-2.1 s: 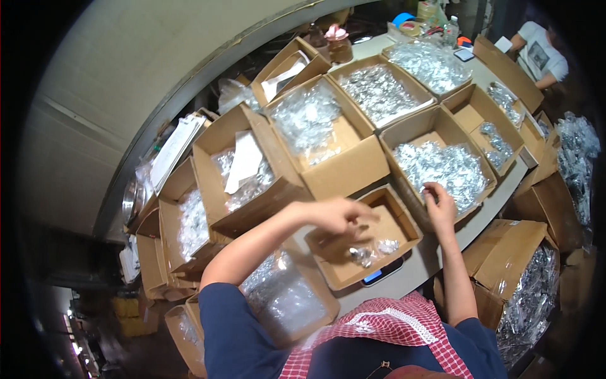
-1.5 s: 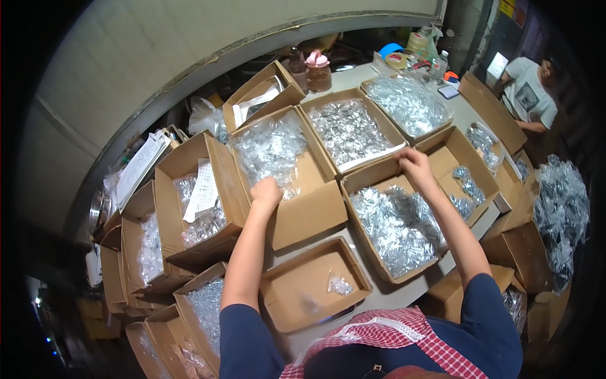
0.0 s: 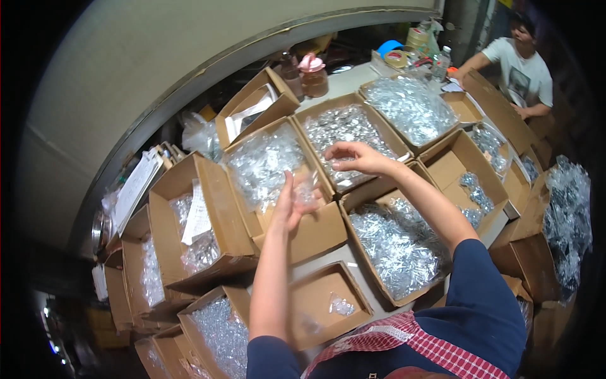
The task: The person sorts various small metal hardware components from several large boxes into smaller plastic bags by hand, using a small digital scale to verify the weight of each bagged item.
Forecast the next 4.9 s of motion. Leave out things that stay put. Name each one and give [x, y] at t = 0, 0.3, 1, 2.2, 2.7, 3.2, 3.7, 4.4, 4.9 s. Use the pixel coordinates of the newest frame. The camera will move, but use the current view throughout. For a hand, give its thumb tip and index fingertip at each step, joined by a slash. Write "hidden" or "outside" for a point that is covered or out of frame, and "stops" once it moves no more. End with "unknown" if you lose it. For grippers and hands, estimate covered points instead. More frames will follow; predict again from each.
small bag of clear plastic parts: [304, 192] [300, 191] [351, 221] hidden hidden hidden hidden hidden hidden
small bag of long screws: hidden hidden [391, 175] [355, 253] [323, 313] [323, 313] hidden hidden hidden
small bag of silver fittings: hidden hidden hidden hidden [399, 205] [402, 205] [325, 280] hidden hidden
left hand: [293, 173]/[310, 176] [304, 184]/[302, 175] [354, 203]/[355, 196] [345, 291]/[329, 264] [315, 313]/[317, 302] [171, 347]/[167, 340] [216, 304]/[211, 299] [144, 330]/[148, 334] [180, 335]/[180, 335]
right hand: [336, 168]/[329, 160] [408, 127]/[419, 106] [411, 155]/[404, 150] [413, 226]/[401, 204] [398, 220]/[396, 203] [410, 207]/[409, 208] [380, 249]/[376, 245] [428, 224]/[427, 214] [435, 224]/[432, 214]

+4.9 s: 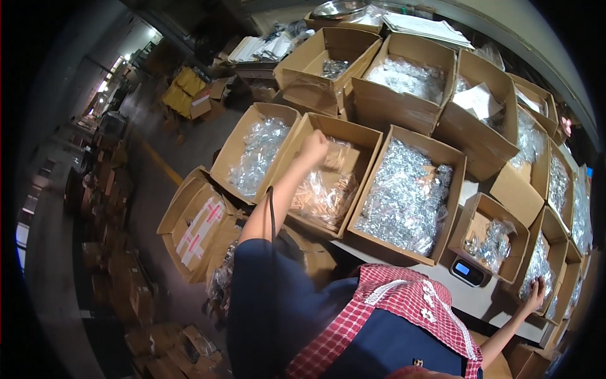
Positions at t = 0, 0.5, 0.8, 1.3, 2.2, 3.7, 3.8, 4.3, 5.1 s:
small bag of wooden dowels: [335, 154] [274, 138] [268, 120] [243, 122] [501, 230] hidden hidden [515, 260] hidden
clear bag of long metal brackets: hidden hidden hidden hidden hidden hidden [210, 285] [445, 162] [489, 237]
small clear bag of metal pins: hidden hidden [278, 120] [261, 127] [505, 232] hidden hidden hidden hidden
left hand: [325, 143]/[324, 143] [278, 133]/[283, 131] [265, 116]/[270, 114] [239, 116]/[241, 115] [501, 208]/[502, 204] [205, 292]/[203, 295] [192, 283]/[189, 278] [463, 174]/[475, 151] [316, 161]/[324, 150]
right hand: [538, 283]/[541, 277] [539, 286]/[542, 282] [538, 286]/[540, 282] [537, 279]/[540, 274] [535, 280]/[537, 275] [533, 283]/[538, 273] [531, 280]/[537, 271] [527, 324]/[537, 319] outside

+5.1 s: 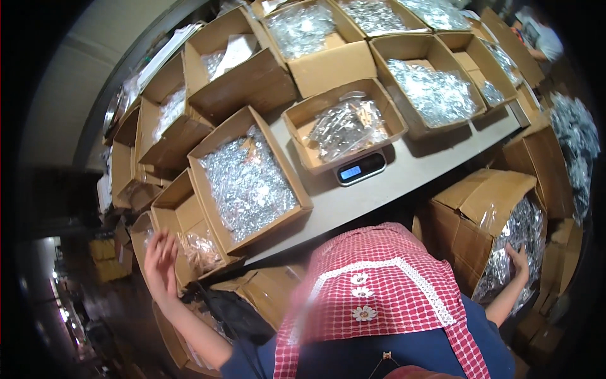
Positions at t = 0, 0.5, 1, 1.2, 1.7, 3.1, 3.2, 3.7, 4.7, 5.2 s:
small shallow cardboard tray: [345, 125] [345, 125] [345, 125] [345, 125] [345, 125] [345, 125] [345, 125] [347, 128] [499, 68] [430, 75]
zip bag of metal plates: hidden hidden hidden [520, 259] [533, 245] [349, 131] [349, 131] [349, 131] [511, 67] [436, 75]
left hand: [157, 247]/[159, 232] [276, 319]/[278, 325] [393, 203]/[401, 190] [373, 196]/[389, 168] [290, 178]/[290, 168] [288, 167]/[287, 175] [287, 162]/[285, 161] [307, 146]/[277, 135] [318, 98]/[315, 89] [327, 91]/[337, 101]
right hand: [508, 247]/[524, 243] [523, 239]/[517, 242] [512, 257]/[515, 257] [512, 257]/[523, 259] [532, 260]/[533, 255] [441, 136]/[434, 134] [434, 140]/[427, 138] [409, 121]/[400, 130] [539, 113]/[522, 100] [496, 98]/[482, 95]

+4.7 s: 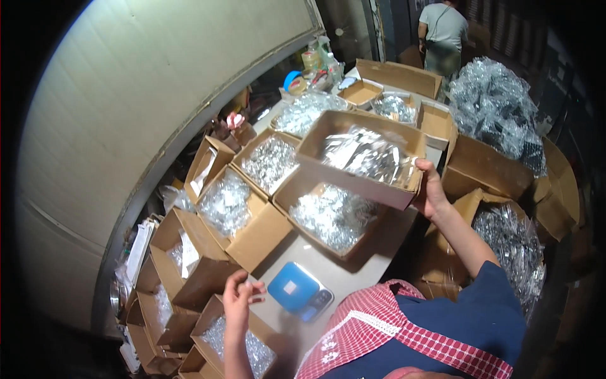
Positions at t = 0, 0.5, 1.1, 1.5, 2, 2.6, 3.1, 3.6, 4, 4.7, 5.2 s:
small shallow cardboard tray: [362, 158] [317, 212] [280, 283] stops
zip bag of metal plates: [365, 154] [316, 214] [282, 287] [279, 289] [279, 289] [279, 289] [277, 290] [255, 299] [276, 290] [247, 334] [258, 340]
left hand: [248, 283]/[246, 273] [250, 278]/[267, 270] [276, 317]/[259, 309] [220, 321]/[211, 312] unknown
right hand: [418, 160]/[400, 161] [375, 187]/[365, 193] [295, 258]/[299, 251] [330, 226]/[328, 211] [361, 231]/[358, 221] [337, 236]/[332, 226] [275, 283]/[262, 271] [233, 279]/[239, 274] [282, 272]/[280, 258] [287, 292]/[269, 285] [271, 278]/[275, 275]

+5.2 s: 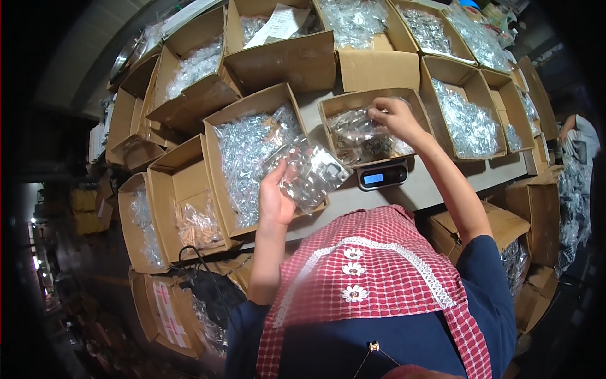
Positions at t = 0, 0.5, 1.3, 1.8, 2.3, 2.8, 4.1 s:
small bag of wooden dowels: hidden hidden hidden hidden [392, 141] [392, 141] [338, 151]
clear bag of long metal brackets: [362, 133] [334, 174] [341, 182] [340, 177] [332, 177] [330, 182] [324, 186]
zip bag of metal plates: [308, 172] [315, 182] [327, 189] [324, 186] [318, 186] [317, 188] [312, 190]
left hand: [281, 159]/[299, 150] [306, 167]/[311, 157] [302, 184]/[346, 150] [297, 176]/[329, 153] [293, 176]/[317, 153] [292, 174]/[326, 152] [285, 179]/[323, 153]
right hand: [372, 115]/[375, 116] [369, 141]/[363, 137] [383, 116]/[379, 120] [377, 104]/[373, 117] [369, 110]/[373, 109] [353, 144]/[349, 151] [403, 128]/[402, 118]

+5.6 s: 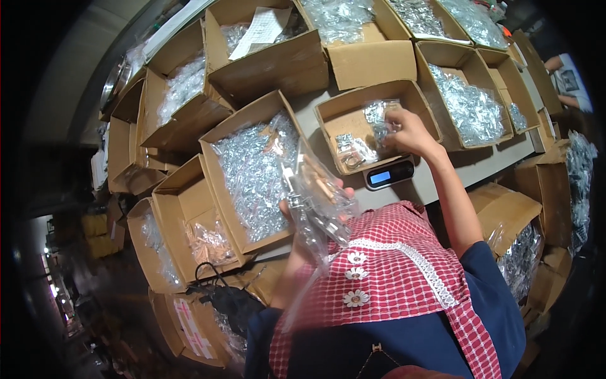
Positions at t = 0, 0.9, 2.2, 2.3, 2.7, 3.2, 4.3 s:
small bag of wooden dowels: [320, 182] [323, 166] [316, 160] [314, 157] [314, 154] [312, 152] hidden
clear bag of long metal brackets: [317, 216] [317, 200] [319, 195] [320, 193] [318, 190] [321, 189] hidden
zip bag of metal plates: [305, 225] [305, 207] [309, 202] [309, 202] [307, 198] [310, 196] [370, 127]
small bag of silver screws: [383, 128] [412, 104] hidden hidden hidden hidden hidden
left hand: [277, 202]/[321, 168] [281, 203]/[326, 159] [284, 201]/[316, 162] [283, 200]/[314, 156] [281, 201]/[314, 151] [282, 198]/[316, 152] [371, 121]/[371, 118]
right hand: [388, 139]/[393, 130] [404, 89]/[408, 93] [396, 153]/[376, 145] [397, 153]/[376, 148] [397, 155]/[382, 153] [388, 149]/[382, 147] [458, 141]/[450, 133]

